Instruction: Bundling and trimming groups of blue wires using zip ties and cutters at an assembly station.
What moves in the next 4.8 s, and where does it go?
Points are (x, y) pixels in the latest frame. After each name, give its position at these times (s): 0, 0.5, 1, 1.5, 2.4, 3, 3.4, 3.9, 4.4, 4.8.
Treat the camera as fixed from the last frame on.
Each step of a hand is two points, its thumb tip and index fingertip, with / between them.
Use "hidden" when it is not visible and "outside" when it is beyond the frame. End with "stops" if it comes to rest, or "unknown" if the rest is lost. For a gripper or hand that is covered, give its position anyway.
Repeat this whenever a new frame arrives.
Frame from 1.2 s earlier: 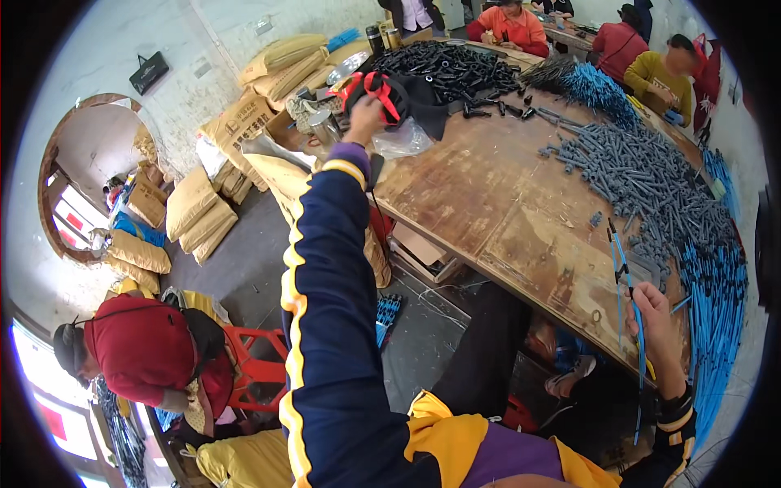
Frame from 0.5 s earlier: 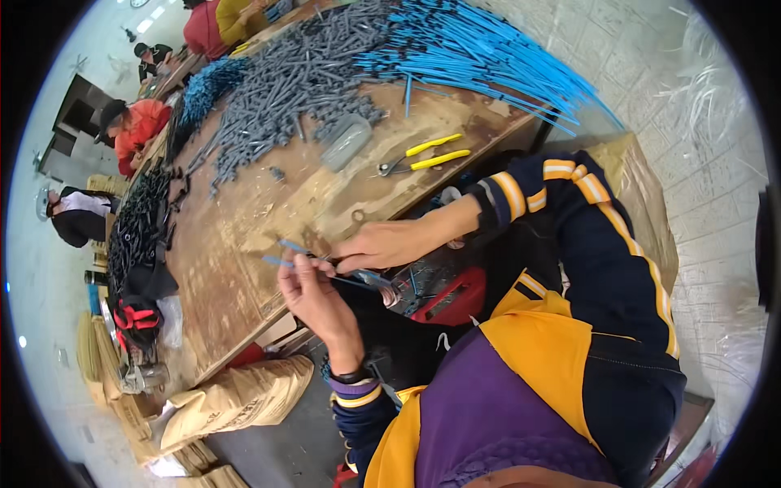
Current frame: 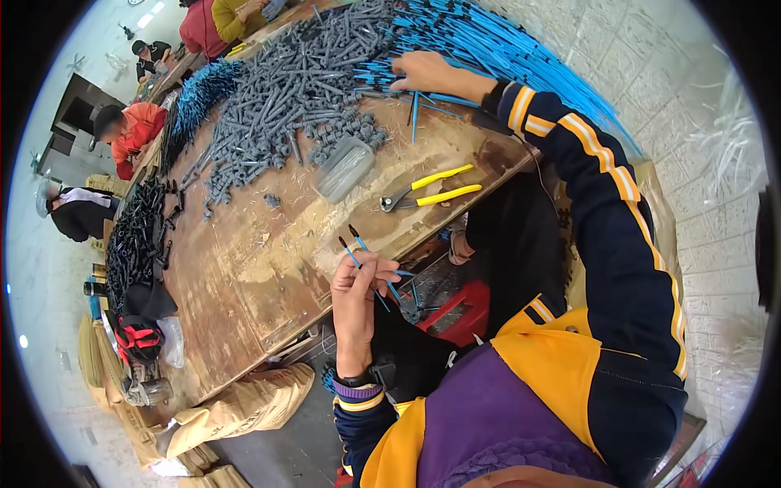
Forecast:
bundle of blue black-tipped wires: (372, 271) (337, 279) (317, 284) (328, 269) (334, 284) (321, 293) (334, 342) (320, 287) (352, 240) (302, 335)
blue black-tipped wire: hidden (371, 95) (349, 237) hidden hidden hidden hidden hidden hidden hidden
blue black-tipped wire: hidden hidden hidden hidden (393, 72) (397, 277) hidden hidden hidden hidden
left hand: (368, 259)/(372, 252) (313, 253)/(306, 233) (302, 254)/(286, 249) (296, 251)/(284, 243) (320, 271)/(322, 258) (298, 284)/(297, 268) (315, 373)/(321, 362) (297, 265)/(302, 251) (317, 193)/(316, 189) (271, 340)/(261, 327)
right hand: (399, 77)/(402, 75) (355, 92)/(348, 86) (363, 156)/(365, 157) (402, 259)/(385, 252) (374, 62)/(381, 57) (359, 284)/(364, 285) (403, 69)/(408, 65) (378, 75)/(382, 69) (388, 235)/(384, 223) (393, 73)/(392, 67)

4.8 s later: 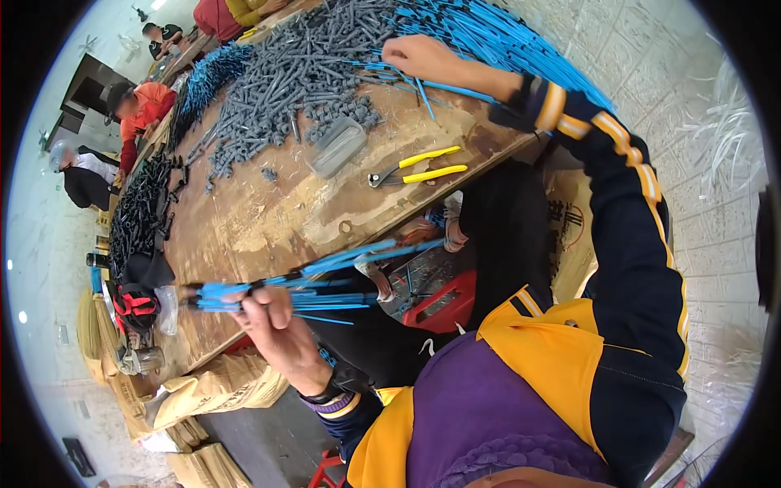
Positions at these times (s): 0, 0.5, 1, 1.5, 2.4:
bundle of blue black-tipped wires: (281, 294) (302, 253) (309, 252) (307, 256) (323, 216)
blue black-tipped wire: (421, 81) (356, 87) (346, 217) (345, 227) hidden
left hand: (251, 296)/(244, 284) (275, 226)/(269, 208) (286, 233)/(274, 212) (285, 253)/(283, 240) (300, 183)/(289, 173)
right hand: (389, 62)/(389, 57) (340, 96)/(336, 85) (329, 219)/(315, 204) (341, 174)/(339, 165) (330, 164)/(328, 151)

